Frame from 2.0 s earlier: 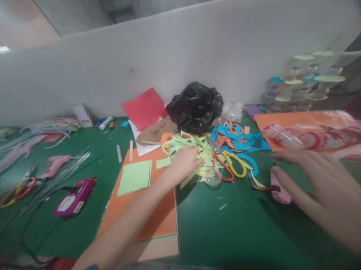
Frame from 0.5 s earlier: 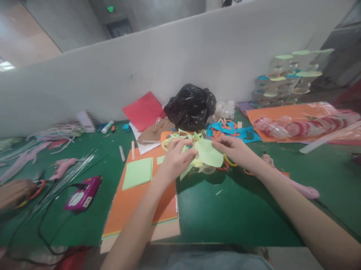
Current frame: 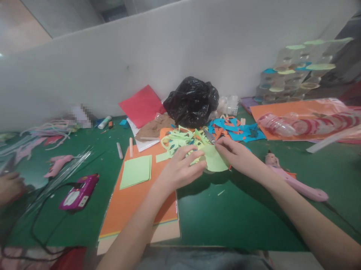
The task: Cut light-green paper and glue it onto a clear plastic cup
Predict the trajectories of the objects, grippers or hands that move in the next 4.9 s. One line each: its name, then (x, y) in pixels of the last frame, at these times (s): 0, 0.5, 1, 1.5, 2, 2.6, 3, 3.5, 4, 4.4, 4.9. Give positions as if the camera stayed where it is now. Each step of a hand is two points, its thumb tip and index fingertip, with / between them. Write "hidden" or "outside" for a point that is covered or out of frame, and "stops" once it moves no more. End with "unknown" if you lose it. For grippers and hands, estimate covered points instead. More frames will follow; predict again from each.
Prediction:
round light-green paper piece: (213, 159) (210, 160) (208, 158) (207, 162) (208, 164) (203, 165) (203, 168) stops
left hand: (200, 167)/(203, 166) (197, 149)/(195, 159) (197, 154)/(190, 163) (195, 156)/(191, 165) (195, 159)/(191, 167) (195, 159)/(192, 168) (193, 159)/(192, 167) (194, 159)/(194, 166) (192, 155)/(195, 159) (192, 154)/(195, 157) (191, 152)/(193, 151)
right hand: (214, 145)/(216, 152) (213, 145)/(214, 150) (212, 150)/(226, 162) (216, 156)/(217, 161) (217, 161)/(219, 162) (208, 169)/(199, 158) (203, 184)/(199, 164) (203, 182)/(200, 161) (202, 186)/(199, 162) stops

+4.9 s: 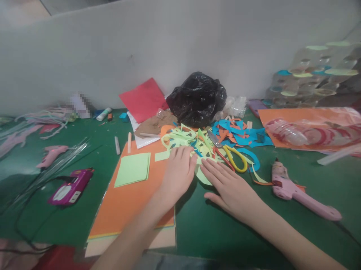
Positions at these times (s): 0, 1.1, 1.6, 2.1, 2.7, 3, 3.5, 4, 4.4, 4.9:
round light-green paper piece: (204, 173) (205, 174) (205, 174) (205, 173) (214, 177) (218, 183) (218, 183) (187, 144) (177, 141) (180, 141)
clear plastic cup: hidden hidden hidden hidden hidden hidden (218, 196) (196, 175) (180, 160) hidden
scissors with red and yellow handles: (226, 153) (226, 153) (226, 153) (226, 153) (226, 153) (224, 150) (222, 151) (226, 140) (233, 154) (213, 174)
left hand: (193, 155)/(194, 153) (196, 156)/(196, 153) (195, 154)/(195, 152) (200, 156)/(198, 155) (208, 176)/(206, 169) (213, 180)/(208, 178) (219, 183)/(215, 170) (189, 144)/(188, 139) (177, 139)/(178, 134) (178, 140)/(172, 135)
right hand: (203, 195)/(200, 167) (204, 191)/(197, 168) (201, 191)/(198, 168) (206, 183)/(198, 166) (226, 152)/(226, 150) (223, 154)/(227, 153) (221, 157)/(227, 155) (222, 141)/(221, 142) (224, 145)/(224, 154) (210, 170)/(216, 173)

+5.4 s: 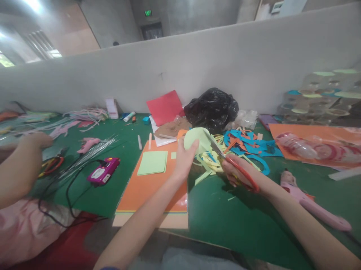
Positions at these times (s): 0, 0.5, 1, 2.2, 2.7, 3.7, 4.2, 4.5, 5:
scissors with red and yellow handles: (226, 160) (227, 160) (229, 159) (230, 158) (230, 160) (230, 160) (236, 160) (235, 159) (233, 159)
left hand: (197, 139)/(191, 136) (201, 142)/(192, 135) (204, 143)/(195, 134) (200, 144)/(200, 138) (200, 144)/(202, 139) (201, 143)/(202, 138) (203, 145)/(205, 144) (202, 144)/(202, 142) (201, 143)/(201, 139)
right hand: (217, 166)/(227, 169) (221, 166)/(228, 171) (221, 162)/(229, 171) (224, 163)/(227, 172) (222, 159)/(226, 172) (222, 162)/(221, 174) (230, 160)/(221, 180) (226, 162)/(224, 179) (220, 163)/(227, 173)

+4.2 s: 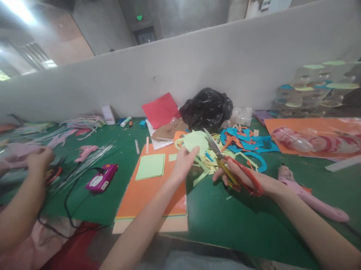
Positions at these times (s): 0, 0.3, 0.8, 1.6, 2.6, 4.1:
right hand: (224, 160)/(218, 180) (221, 162)/(221, 179) (216, 163)/(223, 172) (219, 164)/(220, 175) (218, 162)/(225, 176) (221, 165)/(224, 182)

